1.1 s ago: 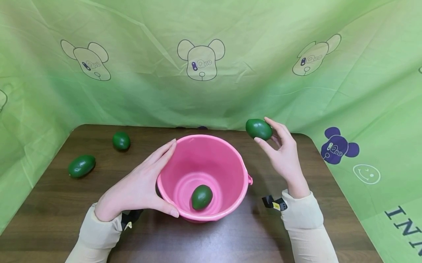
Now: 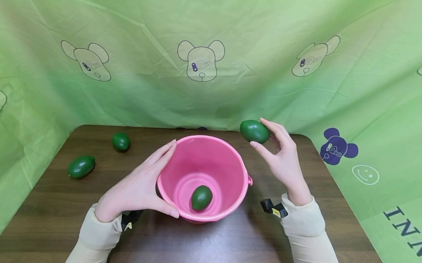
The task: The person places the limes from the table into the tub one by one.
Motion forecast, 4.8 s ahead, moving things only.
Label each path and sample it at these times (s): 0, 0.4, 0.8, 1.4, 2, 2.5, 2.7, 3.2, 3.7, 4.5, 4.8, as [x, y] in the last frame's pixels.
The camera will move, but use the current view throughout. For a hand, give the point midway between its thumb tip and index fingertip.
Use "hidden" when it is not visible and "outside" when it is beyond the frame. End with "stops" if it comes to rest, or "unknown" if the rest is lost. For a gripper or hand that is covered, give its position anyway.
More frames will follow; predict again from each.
green lime: [254, 131] [252, 132] [250, 134] [245, 139] [240, 143] [236, 145] [236, 146] [232, 149] [230, 152] [226, 156] [226, 157]
right hand: [267, 132] [265, 134] [262, 135] [257, 140] [253, 144] [250, 147] [249, 148] [246, 152] [242, 154] [238, 158] [238, 160]

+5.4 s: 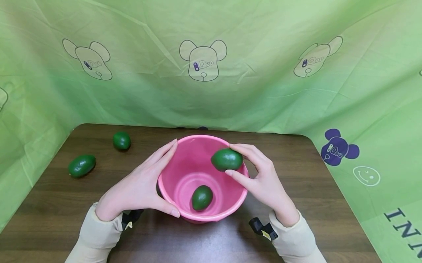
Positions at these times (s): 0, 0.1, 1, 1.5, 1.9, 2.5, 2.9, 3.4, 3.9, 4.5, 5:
green lime: [227, 160] [224, 169] [189, 178] stops
right hand: [240, 161] [240, 161] [240, 160] [240, 162] [239, 165] [238, 168] stops

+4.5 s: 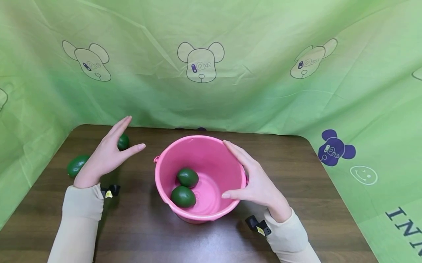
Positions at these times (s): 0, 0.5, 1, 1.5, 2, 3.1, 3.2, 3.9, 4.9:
green lime: [123, 142] [123, 142] [123, 142] [123, 142] [123, 142] [123, 138] [123, 138] [122, 134] [124, 131]
left hand: [149, 131] [146, 125] [146, 122] [141, 122] [138, 129] [138, 135] [138, 135] [139, 131] [141, 128]

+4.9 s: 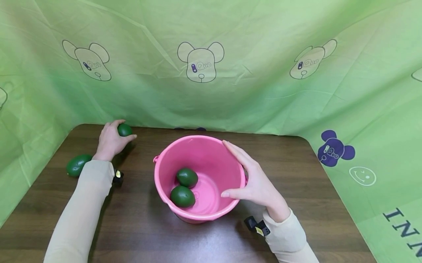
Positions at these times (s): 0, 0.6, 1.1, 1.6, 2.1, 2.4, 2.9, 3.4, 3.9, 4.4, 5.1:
green lime: [124, 130] [128, 127] [132, 124] [134, 122] [134, 121] [135, 121] [137, 120] [138, 119] [140, 118] [145, 118] [151, 120]
left hand: [141, 127] [145, 123] [149, 122] [152, 120] [152, 118] [153, 117] [154, 116] [156, 115] [158, 114] [163, 114] [168, 117]

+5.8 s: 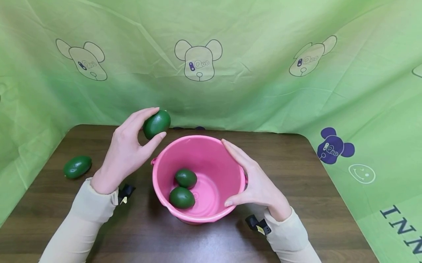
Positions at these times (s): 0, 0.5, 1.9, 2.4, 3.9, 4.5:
green lime: [156, 125] [162, 129] [179, 148] [183, 156] [188, 181] [201, 190]
left hand: [173, 123] [179, 129] [197, 150] [202, 158] [205, 171] [197, 162]

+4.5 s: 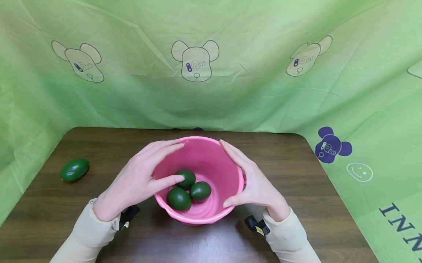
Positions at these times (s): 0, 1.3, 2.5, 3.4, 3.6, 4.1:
left hand: [195, 162] [156, 146] [114, 131] [94, 134] [94, 137] [97, 149]

